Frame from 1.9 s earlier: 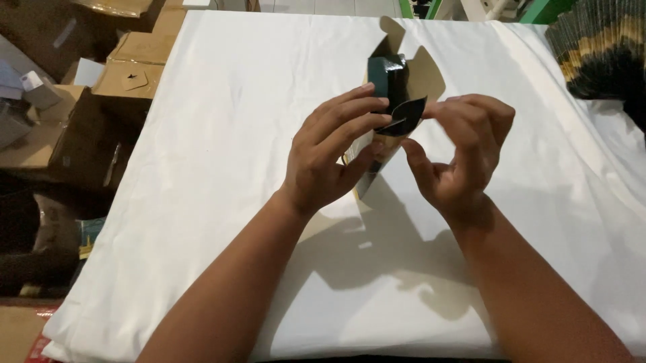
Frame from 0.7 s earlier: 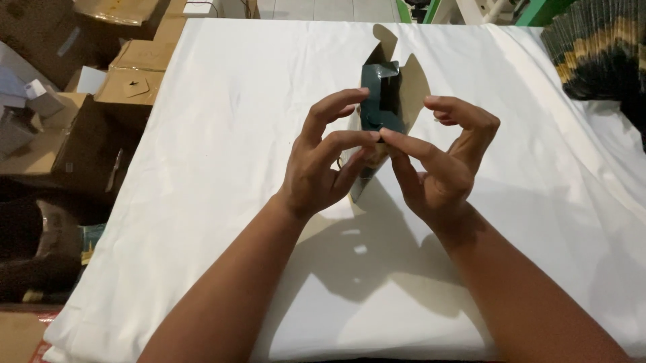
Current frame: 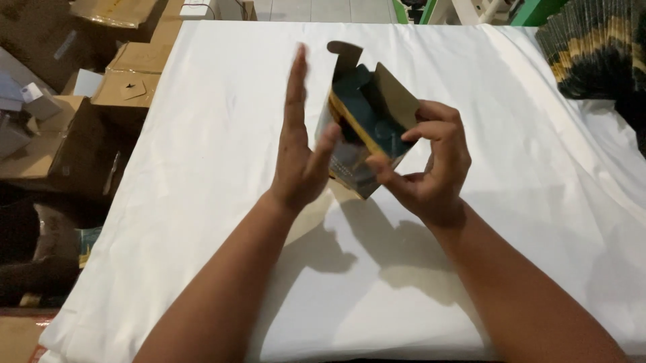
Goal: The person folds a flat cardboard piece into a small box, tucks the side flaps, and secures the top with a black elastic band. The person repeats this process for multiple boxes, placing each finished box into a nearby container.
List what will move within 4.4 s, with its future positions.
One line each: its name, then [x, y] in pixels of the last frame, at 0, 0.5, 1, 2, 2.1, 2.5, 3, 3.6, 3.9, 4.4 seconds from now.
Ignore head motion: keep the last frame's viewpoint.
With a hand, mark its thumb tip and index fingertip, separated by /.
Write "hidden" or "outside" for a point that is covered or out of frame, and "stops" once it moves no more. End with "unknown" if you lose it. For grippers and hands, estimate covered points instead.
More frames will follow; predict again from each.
green and yellow cardboard gift box: [365, 129] [380, 127] [376, 138] [373, 137] [373, 137] [370, 135] [373, 136] [385, 129] stops
left hand: [338, 128]/[304, 60] [373, 167]/[383, 123] [398, 191]/[396, 145] [383, 168]/[382, 139] [383, 170]/[381, 146] [376, 160]/[374, 144] [380, 166]/[369, 146] [354, 142]/[352, 129] [362, 143]/[358, 132] [362, 146]/[368, 126]
right hand: [375, 157]/[410, 135] [410, 118]/[403, 104] [398, 151]/[396, 141] [385, 153]/[393, 142] [385, 153]/[385, 148] [384, 148]/[381, 135] [384, 153]/[390, 147] [389, 131]/[399, 127] [391, 125]/[397, 122] [398, 122]/[399, 129]

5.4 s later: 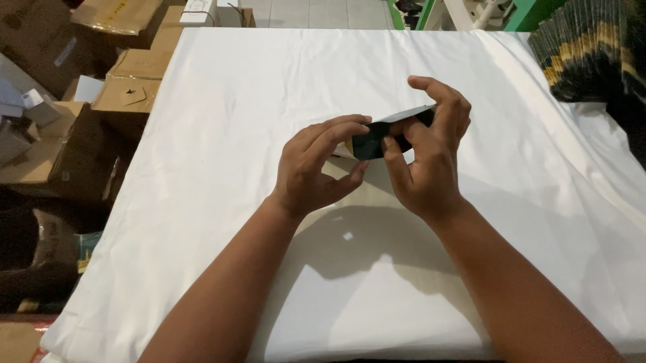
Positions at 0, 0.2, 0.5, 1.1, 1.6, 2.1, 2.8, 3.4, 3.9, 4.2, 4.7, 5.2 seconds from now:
green and yellow cardboard gift box: [380, 139] [378, 137] [369, 129] [363, 134] [364, 132] [358, 134] [353, 133] [355, 124] [357, 120] [363, 113] [371, 145] [378, 152]
left hand: [364, 156]/[363, 133] [367, 155]/[368, 130] [356, 143]/[354, 121] [352, 141]/[363, 127] [366, 152]/[363, 142] [363, 149]/[361, 146] [359, 137]/[356, 139] [330, 129]/[327, 109] [331, 120]/[317, 97] [367, 165]/[328, 79] [370, 154]/[361, 98] [376, 157]/[377, 102]
right hand: [390, 136]/[390, 140] [384, 133]/[387, 137] [421, 130]/[430, 91] [377, 136]/[377, 115] [389, 135]/[388, 115] [380, 140]/[373, 118] [371, 150]/[382, 134] [385, 141]/[396, 121] [380, 141]/[409, 96] [386, 154]/[379, 118] [383, 161]/[386, 98] [387, 147]/[389, 111]

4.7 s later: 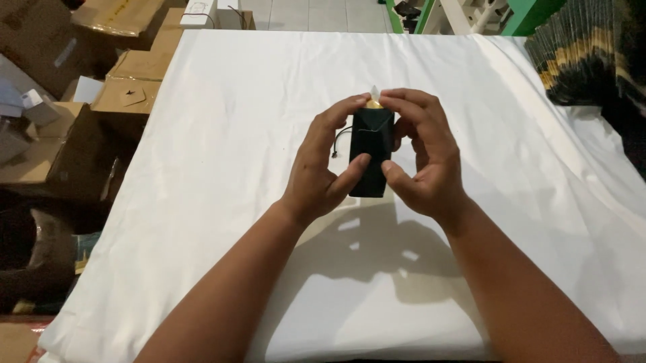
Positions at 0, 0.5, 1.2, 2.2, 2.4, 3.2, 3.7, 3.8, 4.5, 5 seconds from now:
green and yellow cardboard gift box: [370, 146] [378, 154] [375, 143] [372, 144] [369, 139] [369, 127] [367, 123] stops
left hand: [370, 155]/[361, 100] [375, 158]/[376, 105] [392, 190]/[365, 106] [392, 189]/[362, 108] [390, 181]/[356, 103] [353, 138]/[338, 93] [337, 137]/[331, 108] [335, 137]/[331, 112] [332, 130]/[349, 116] [334, 133]/[345, 109]
right hand: [382, 163]/[385, 101] [386, 149]/[388, 113] [390, 140]/[379, 127] [397, 129]/[388, 130] [387, 138]/[387, 118] [381, 146]/[398, 102] [390, 142]/[420, 99] [390, 141]/[418, 101] [391, 138]/[394, 121] [392, 135]/[397, 111]

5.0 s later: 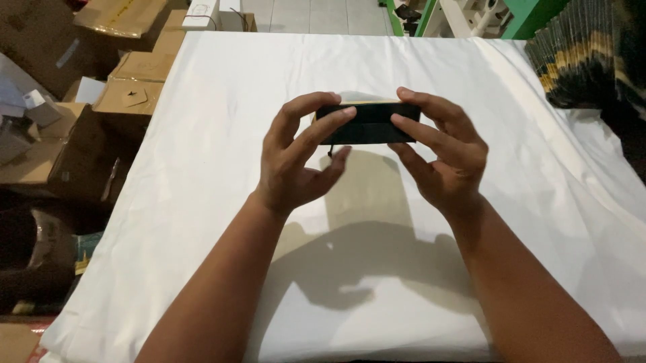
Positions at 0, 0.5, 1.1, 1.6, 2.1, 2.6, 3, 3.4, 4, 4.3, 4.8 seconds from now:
green and yellow cardboard gift box: [367, 123] [387, 74] [356, 139] [386, 150] [375, 148] [373, 146] [370, 151] [369, 155] [364, 157] stops
left hand: [336, 135]/[348, 111] [354, 139]/[321, 104] [381, 168]/[326, 87] [392, 186]/[365, 108] [391, 183]/[360, 107] [394, 182]/[354, 106] [389, 170]/[355, 113] [356, 145]/[355, 113] [345, 143]/[348, 129] [351, 144]/[357, 127] [353, 148]/[337, 136]
right hand: [394, 137]/[399, 114] [427, 107]/[411, 104] [389, 136]/[383, 104] [439, 101]/[439, 83] [395, 161]/[378, 123] [402, 149]/[397, 125] [400, 130]/[396, 121] [389, 146]/[389, 119] [381, 151]/[385, 131] [373, 154]/[371, 132] [376, 149]/[393, 128]

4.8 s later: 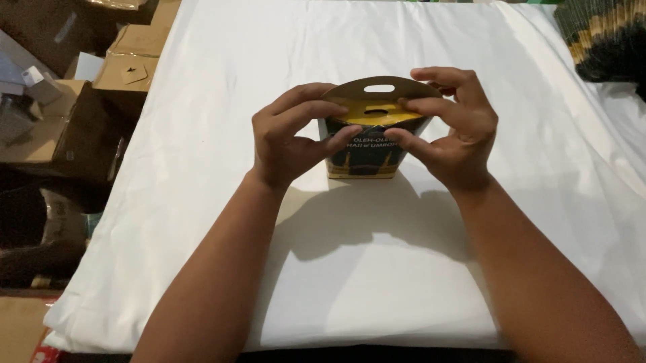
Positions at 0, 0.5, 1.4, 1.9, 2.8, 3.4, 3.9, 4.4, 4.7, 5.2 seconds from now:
green and yellow cardboard gift box: [369, 132] [370, 130] [383, 95] [366, 130] [371, 138] [366, 148] [367, 141] stops
left hand: [359, 125]/[342, 111] [361, 120]/[360, 119] [388, 147]/[365, 73] [377, 137]/[359, 88] [357, 115]/[356, 117] [375, 121]/[373, 115] [362, 127]/[352, 112] [371, 133]/[353, 117] [370, 133]/[354, 113] [359, 134]/[356, 113]
right hand: [385, 127]/[404, 103] [384, 132]/[387, 118] [406, 116]/[409, 92] [401, 96]/[394, 82] [417, 103]/[387, 107] [391, 124]/[366, 105] [399, 125]/[393, 107] [388, 106]/[394, 113] [370, 120]/[369, 112] [387, 96]/[379, 69]

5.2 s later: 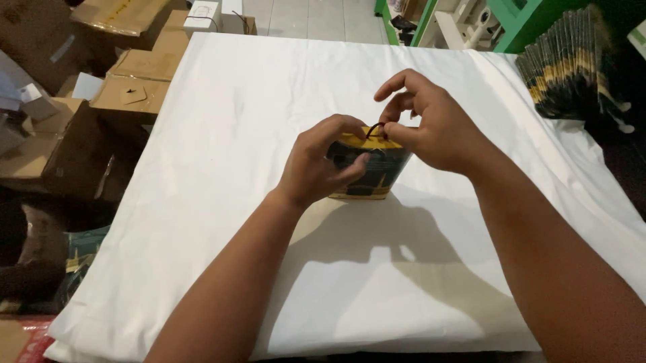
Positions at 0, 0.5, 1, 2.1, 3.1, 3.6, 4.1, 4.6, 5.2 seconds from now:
green and yellow cardboard gift box: [367, 163] [366, 161] [370, 147] [373, 150] [33, 159] [10, 247] hidden hidden hidden
left hand: [363, 156]/[361, 138] [358, 146]/[358, 133] [363, 138]/[340, 107] [349, 121]/[376, 136] [7, 172]/[19, 170] outside [52, 158]/[20, 144] [343, 161]/[339, 151] [361, 162]/[359, 157]
right hand: [387, 125]/[381, 103] [388, 143]/[385, 134] [394, 156]/[410, 124] [394, 158]/[412, 117] [393, 163]/[394, 139] [390, 189]/[384, 169] [372, 177]/[370, 157] [361, 156]/[357, 158] [593, 56]/[595, 69]

